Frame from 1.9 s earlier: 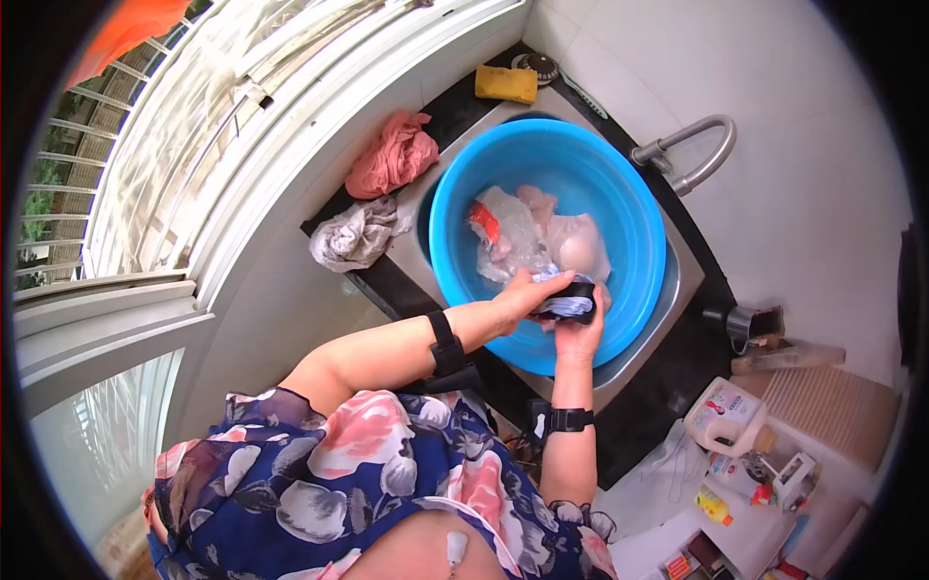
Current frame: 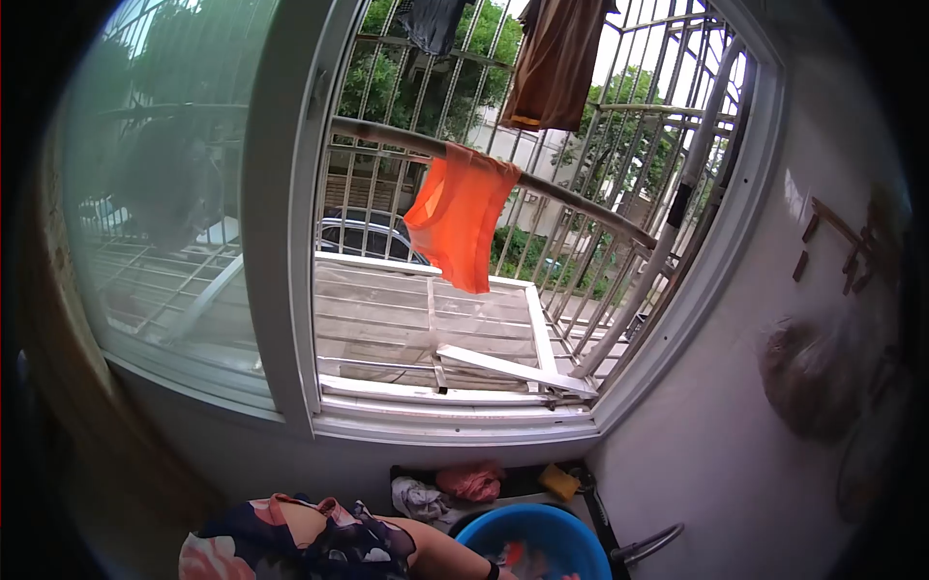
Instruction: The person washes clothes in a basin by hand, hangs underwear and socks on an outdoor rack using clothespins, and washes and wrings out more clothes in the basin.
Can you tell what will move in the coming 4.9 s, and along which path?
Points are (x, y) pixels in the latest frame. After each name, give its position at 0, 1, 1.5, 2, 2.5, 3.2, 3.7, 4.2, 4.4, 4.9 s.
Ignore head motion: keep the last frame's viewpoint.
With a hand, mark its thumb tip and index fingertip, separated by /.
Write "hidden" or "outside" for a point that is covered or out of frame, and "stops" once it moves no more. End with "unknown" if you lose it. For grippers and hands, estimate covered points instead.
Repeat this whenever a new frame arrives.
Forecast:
blue patterned underwear: hidden hidden outside (586, 546) outside (563, 575) (635, 551) (649, 379) (629, 343) (619, 329)

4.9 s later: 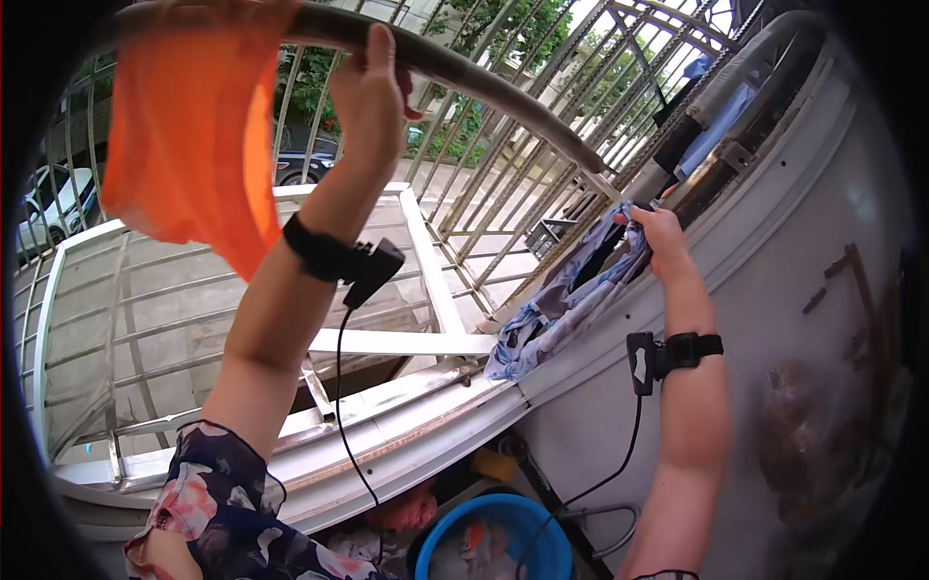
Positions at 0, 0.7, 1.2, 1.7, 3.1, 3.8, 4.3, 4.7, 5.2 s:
blue patterned underwear: (569, 297) (495, 168) (521, 164) (473, 159) (469, 252) stops
crumpled grey rag: (363, 551) (363, 551) (363, 551) (363, 551) (363, 551) (402, 550) outside (425, 570) (401, 541)
left hand: (382, 20)/(402, 53) (440, 21)/(470, 48) (526, 122)/(536, 141) (503, 29)/(496, 28) unknown
right hand: (629, 202)/(622, 207) (615, 48)/(574, 45) (594, 107)/(576, 134) (580, 98)/(573, 104) unknown

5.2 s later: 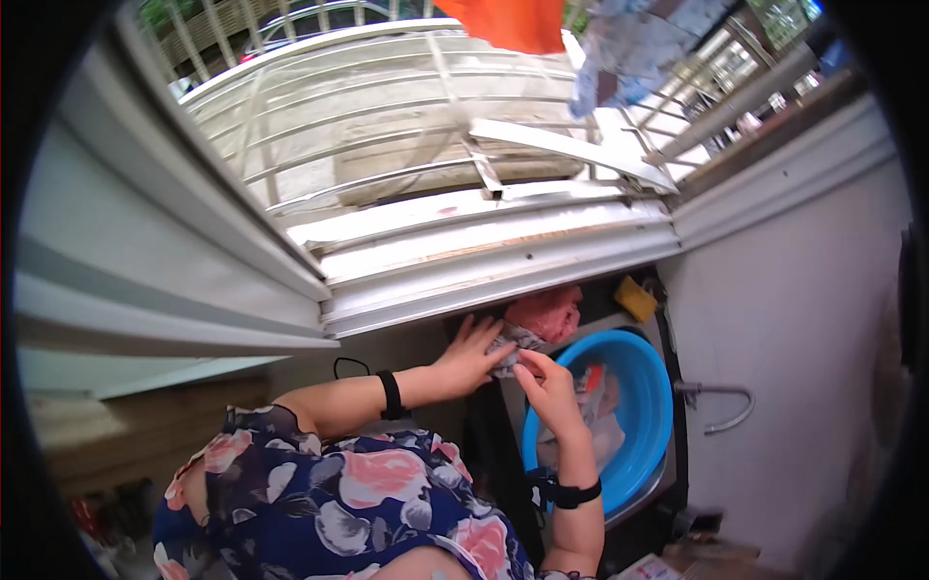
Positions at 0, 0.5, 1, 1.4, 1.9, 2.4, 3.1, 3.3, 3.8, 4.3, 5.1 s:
crumpled grey rag: (515, 349) (511, 347) (511, 347) (511, 347) (511, 347) (511, 347) (511, 347) (516, 351) (526, 358) (530, 380) (562, 372)
sliding window pane: (131, 261) (140, 255) (163, 205) (325, 121) (555, 130) (506, 122) (613, 272) stops
left hand: (488, 373)/(510, 342) (438, 389)/(442, 373) (441, 368)/(450, 360) (474, 244)/(463, 197) (666, 208)/(673, 193) (696, 206)/(689, 180) (582, 413)/(580, 402) (561, 367)/(570, 345) (501, 371)/(516, 339) (501, 383)/(516, 360) (559, 426)/(572, 413)
right hand: (515, 366)/(521, 346) (296, 176)/(267, 232) (291, 181)/(260, 196) (484, 163)/(455, 160) (580, 437)/(563, 445) outside (579, 493)/(578, 490) (575, 487)/(576, 480) (571, 494)/(569, 490) (584, 487)/(581, 482) (561, 459)/(562, 447)

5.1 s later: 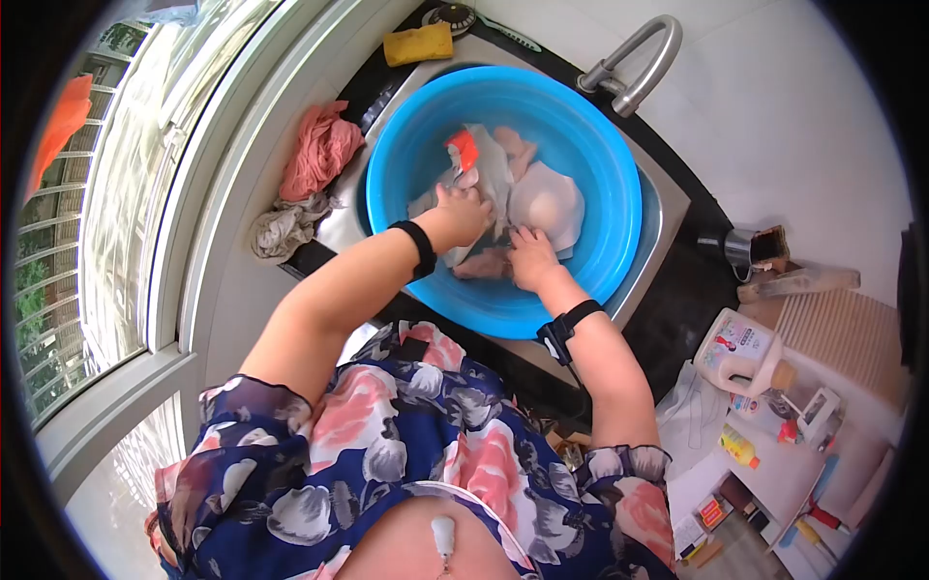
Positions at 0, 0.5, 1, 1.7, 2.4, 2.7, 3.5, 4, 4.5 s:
off-white garment: (450, 215) (468, 234) (489, 254) (500, 214) (504, 257) (494, 229) (509, 247) (493, 243) (502, 223)
pale pink padded bra: (547, 206) (568, 178) (537, 172) stops
beige-pink sock: (489, 262) (542, 235) (560, 226) stops
left hand: (468, 235)/(478, 208) (431, 243)/(437, 239) (487, 245)/(480, 232) (493, 191)/(522, 214) (496, 220)/(482, 240) (495, 211)/(521, 232) (545, 233)/(545, 231) (525, 283)/(538, 253) (525, 289)/(527, 277)
right hand: (514, 264)/(508, 249) (554, 220)/(555, 208) (495, 272)/(493, 259) (472, 226)/(481, 235) (526, 230)/(517, 245) (468, 235)/(477, 240) (537, 214)/(540, 207) (497, 242)/(497, 225) (505, 206)/(499, 208)

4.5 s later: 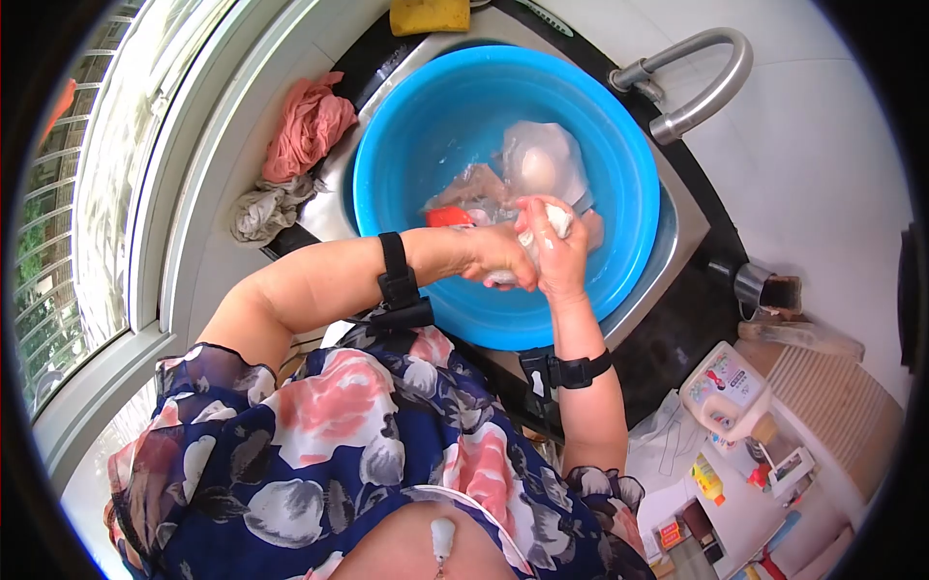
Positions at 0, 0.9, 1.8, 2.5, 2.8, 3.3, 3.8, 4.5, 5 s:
off-white garment: (531, 244) (530, 223) (538, 121) stops
pale pink padded bra: (543, 165) (543, 165) (546, 177) (551, 194) (551, 178) (528, 236) (520, 224) (524, 247) (509, 270)
beige-pink sock: (589, 229) (589, 229) (520, 238) (524, 164) stops
left hand: (535, 287)/(539, 274) (503, 290)/(502, 277) (500, 235)/(517, 213) (548, 158)/(530, 180) (560, 146)/(579, 167) (522, 208)/(526, 213) (531, 201)/(541, 218) (506, 230)/(499, 238) (520, 225)/(511, 230)
right hand: (531, 199)/(523, 199) (526, 225)/(516, 237) (546, 214)/(557, 190) (568, 179)/(578, 191) (530, 169)/(551, 172) (554, 196)/(555, 208) (528, 190)/(531, 197) (546, 218)/(557, 226) (515, 239)/(523, 235)

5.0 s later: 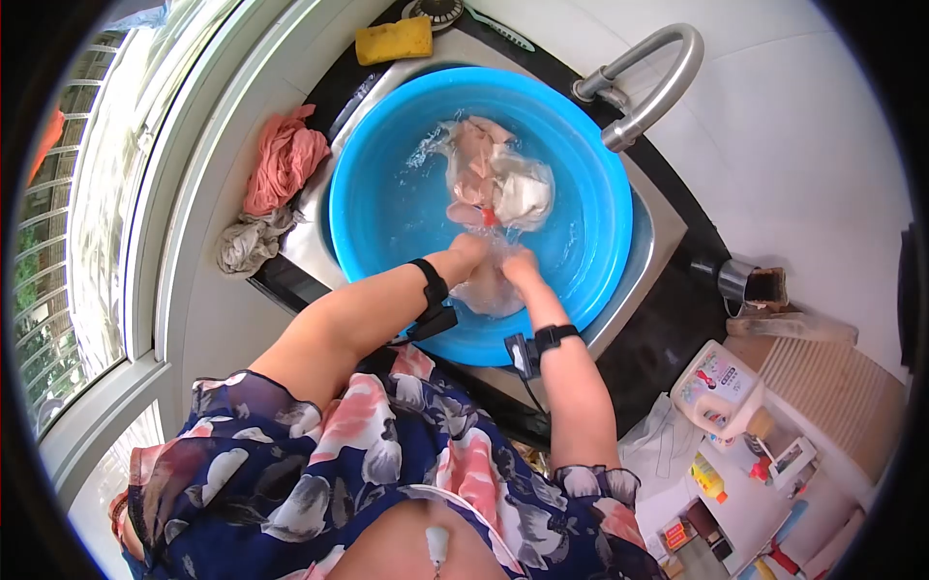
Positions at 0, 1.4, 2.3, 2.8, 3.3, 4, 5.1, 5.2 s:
pale pink padded bra: (489, 283) (501, 273) (505, 271) (535, 220) (586, 280) (589, 298) (320, 222) (317, 224)
beige-pink sock: (470, 183) (470, 183) (470, 183) (470, 183) (470, 183) (470, 183) (492, 226) (493, 223)
left hand: (497, 238)/(489, 243) (523, 291)/(533, 274) (525, 289)/(531, 258) (546, 264)/(549, 205) (552, 294)/(563, 254) (553, 298)/(558, 280) (336, 226)/(351, 215) (333, 225)/(348, 214)
right hand: (494, 252)/(503, 247) (519, 229)/(515, 209) (501, 203)/(511, 230) (561, 228)/(517, 204) (593, 271)/(563, 232) (580, 251)/(548, 219) (545, 206)/(545, 200) (551, 204)/(552, 199)

